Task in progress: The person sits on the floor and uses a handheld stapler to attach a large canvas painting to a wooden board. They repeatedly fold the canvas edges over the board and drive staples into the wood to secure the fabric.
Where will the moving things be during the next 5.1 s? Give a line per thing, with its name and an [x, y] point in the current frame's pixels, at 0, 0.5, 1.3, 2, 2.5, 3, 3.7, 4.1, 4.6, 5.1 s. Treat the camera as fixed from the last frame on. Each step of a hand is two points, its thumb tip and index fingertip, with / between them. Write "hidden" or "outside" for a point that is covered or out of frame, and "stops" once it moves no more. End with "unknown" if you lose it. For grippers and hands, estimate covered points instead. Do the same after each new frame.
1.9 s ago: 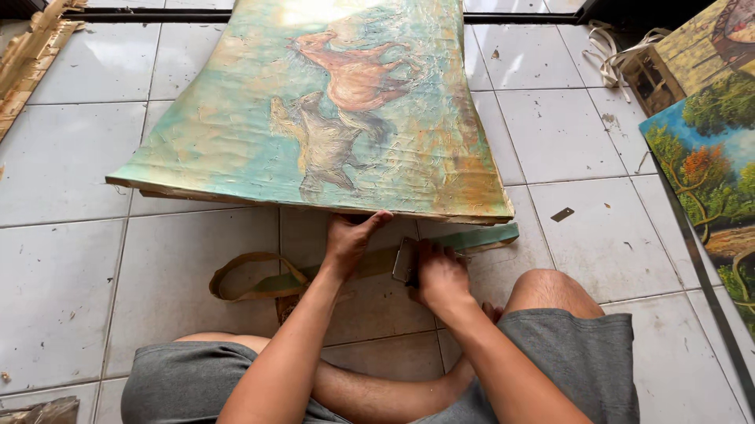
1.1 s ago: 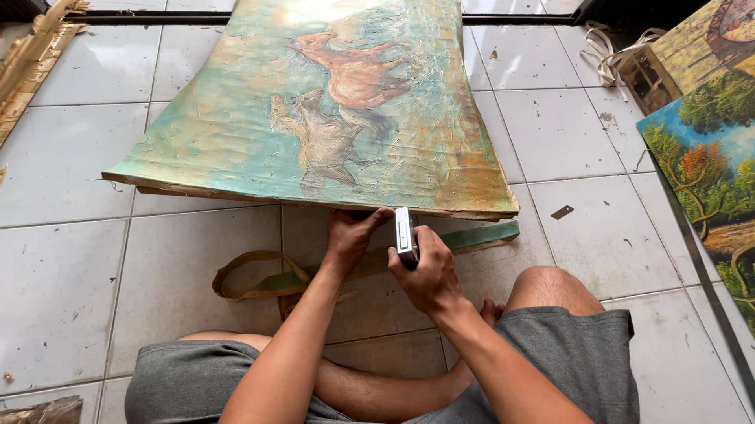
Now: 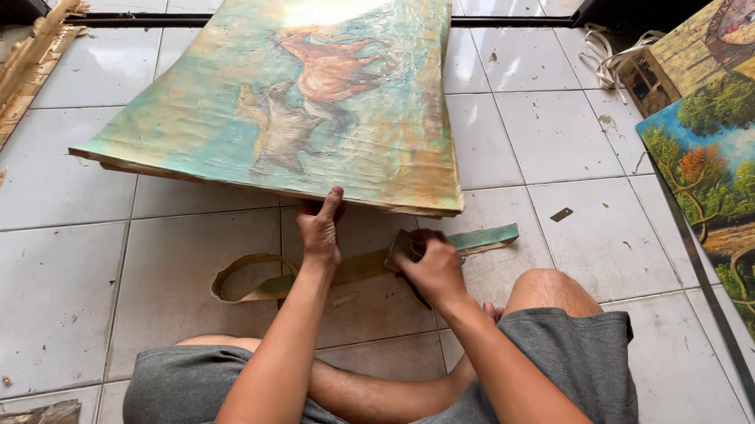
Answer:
horse painting canvas on a wooden frame: [316, 80] [310, 90] [306, 87] [302, 87] [312, 81] [361, 77] [355, 80] [306, 86] [306, 83] [312, 88]
left hand: [346, 186]/[320, 185] [406, 216]/[401, 220] [395, 211]/[387, 219] [392, 222]/[394, 217] [385, 218]/[387, 216] [404, 211]/[403, 214] [405, 216]/[398, 206] [396, 232]/[394, 220] [399, 210]/[403, 205] [407, 215]/[405, 213]
right hand: [397, 256]/[413, 238] [421, 213]/[444, 218] [411, 225]/[413, 234] [412, 205]/[408, 229] [400, 215]/[404, 233] [411, 219]/[410, 237] [404, 218]/[403, 220] [408, 209]/[402, 227] [405, 202]/[399, 219] [413, 211]/[412, 221]

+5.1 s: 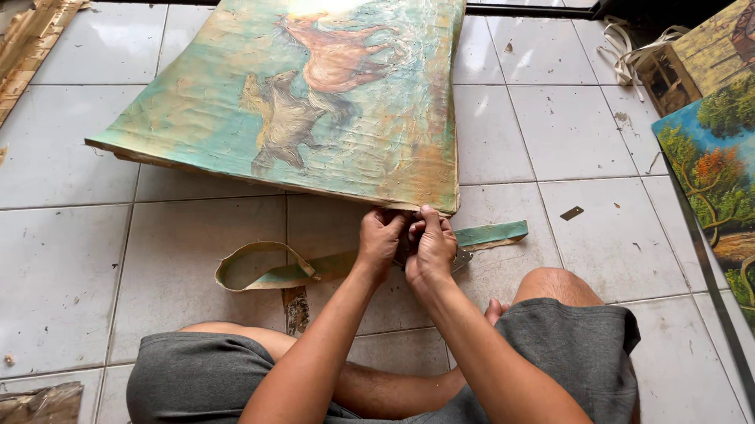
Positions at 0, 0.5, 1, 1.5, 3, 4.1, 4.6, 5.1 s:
horse painting canvas on a wooden frame: [322, 74] [322, 79] [322, 70] [325, 63] [328, 57] [315, 65] [312, 64] [334, 66]
metal staple gun: [407, 256] [407, 256] [407, 256] [407, 256] [428, 233] [420, 253] [425, 266] [425, 266]
left hand: [415, 210]/[413, 208] [410, 204]/[415, 225] [415, 191]/[409, 222] [421, 192]/[420, 217] [418, 191]/[419, 204] [379, 193]/[377, 197] [396, 190]/[379, 191] [341, 193]/[354, 202]
right hand: [421, 206]/[420, 216] [410, 208]/[400, 226] [419, 201]/[403, 229] [424, 200]/[413, 230] [404, 249]/[432, 239] [402, 274]/[432, 254] [440, 171]/[426, 191] [446, 182]/[437, 194]

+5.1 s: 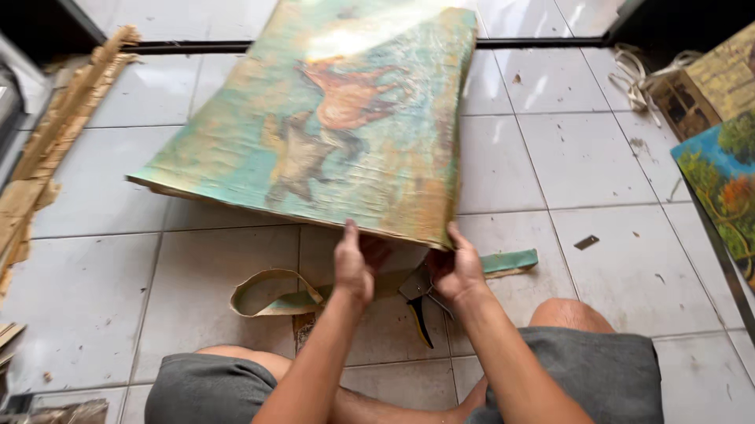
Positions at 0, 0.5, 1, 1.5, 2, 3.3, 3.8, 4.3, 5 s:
horse painting canvas on a wooden frame: [336, 108] [418, 109] [441, 115] [454, 122] [461, 114] [465, 63] [484, 49] [470, 56] [490, 84]
metal staple gun: [425, 292] [425, 292] [425, 292] [425, 292] [425, 292] [456, 244] [469, 222] [450, 242] [433, 320]
left hand: [346, 225]/[360, 232] [395, 230]/[390, 240] [340, 249]/[332, 250] [393, 270]/[381, 261] [401, 266]/[403, 266] [408, 192]/[391, 186] [433, 177]/[419, 179] [412, 189]/[395, 188] [404, 230]/[405, 230]
right hand: [446, 212]/[438, 224] [416, 224]/[416, 241] [433, 228]/[433, 245] [417, 252]/[418, 269] [425, 242]/[431, 261] [445, 275]/[442, 254] [448, 228]/[455, 242] [431, 238]/[437, 254] [436, 219]/[427, 242]

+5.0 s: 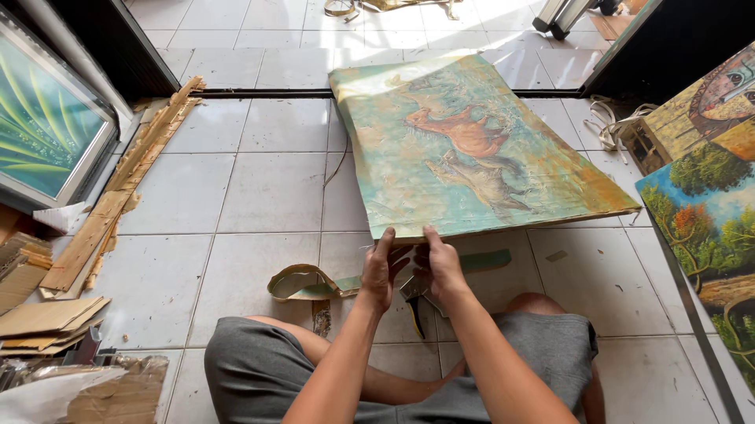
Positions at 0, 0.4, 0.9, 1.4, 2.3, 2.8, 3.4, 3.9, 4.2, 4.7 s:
horse painting canvas on a wooden frame: [460, 135] [460, 138] [463, 133] [460, 129] [462, 121] [462, 120] [452, 129] [450, 124] [457, 120] [460, 118]
metal staple gun: [419, 292] [419, 292] [419, 292] [419, 292] [418, 236] [414, 232] [415, 271] [425, 252] [429, 235] [426, 225]
left hand: [398, 228]/[402, 233] [408, 259]/[408, 249] [421, 239]/[421, 241] [425, 219]/[422, 232] [399, 202]/[400, 214] [397, 201]/[401, 215] [374, 213]/[376, 216] [403, 202]/[394, 210] [410, 199]/[408, 201] [411, 200]/[413, 204]
right hand: [423, 225]/[418, 244] [412, 235]/[407, 251] [416, 229]/[408, 245] [426, 233]/[408, 249] [411, 253]/[417, 244] [404, 243]/[411, 242] [401, 282]/[412, 279] [413, 269]/[414, 268] [420, 247]/[428, 248] [417, 232]/[424, 239]

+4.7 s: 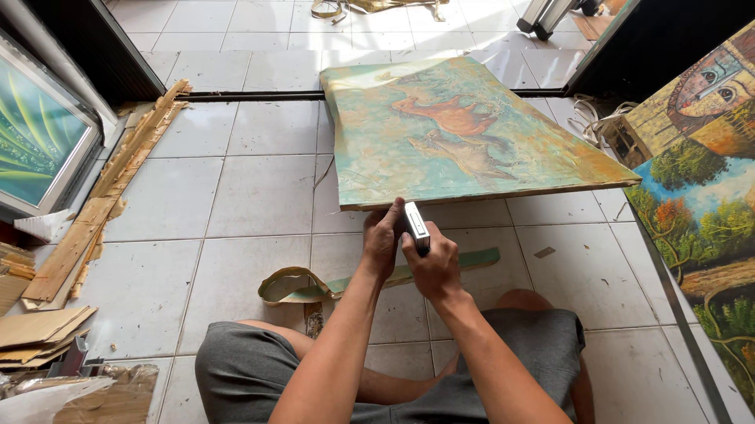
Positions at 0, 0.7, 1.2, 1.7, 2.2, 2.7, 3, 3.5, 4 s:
horse painting canvas on a wooden frame: [448, 118] [408, 154] [411, 160] stops
metal staple gun: [416, 225] [409, 286] [421, 291] [404, 307] stops
left hand: [401, 200]/[403, 204] [349, 272]/[340, 277] [329, 307]/[326, 275] stops
right hand: [407, 232]/[415, 239] [406, 306]/[418, 284] [420, 309]/[424, 278] [395, 309]/[404, 302] [414, 288]/[420, 259] stops

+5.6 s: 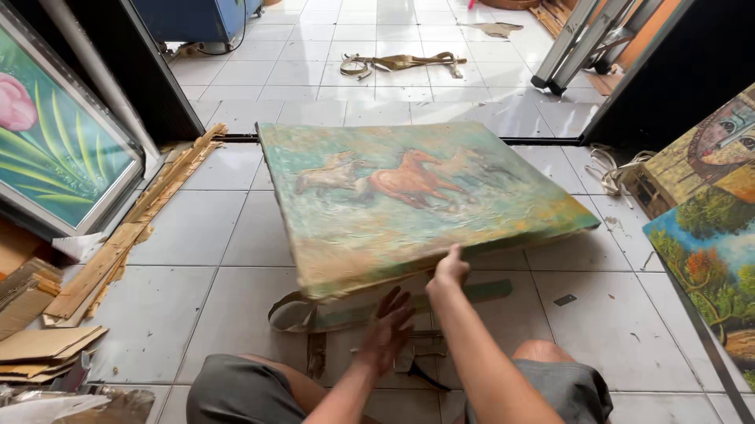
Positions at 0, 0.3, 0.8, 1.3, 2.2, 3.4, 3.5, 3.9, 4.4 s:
horse painting canvas on a wooden frame: [407, 188] [399, 198] [365, 202] [408, 173] [398, 193] [397, 189] stops
left hand: [403, 310]/[405, 291] [335, 253]/[333, 276] [252, 227]/[260, 246] [365, 248]/[399, 269] [365, 290]/[363, 307] [386, 282]/[374, 311] [391, 284]/[383, 313] [384, 294]/[384, 312] [375, 287]/[373, 291]
right hand: [459, 245]/[451, 258] [390, 266]/[395, 277] [509, 237]/[513, 251] [464, 249]/[465, 263] [400, 296]/[395, 308] [393, 290]/[395, 304] [394, 291]/[398, 305] [387, 296]/[388, 308] [413, 287]/[415, 299]

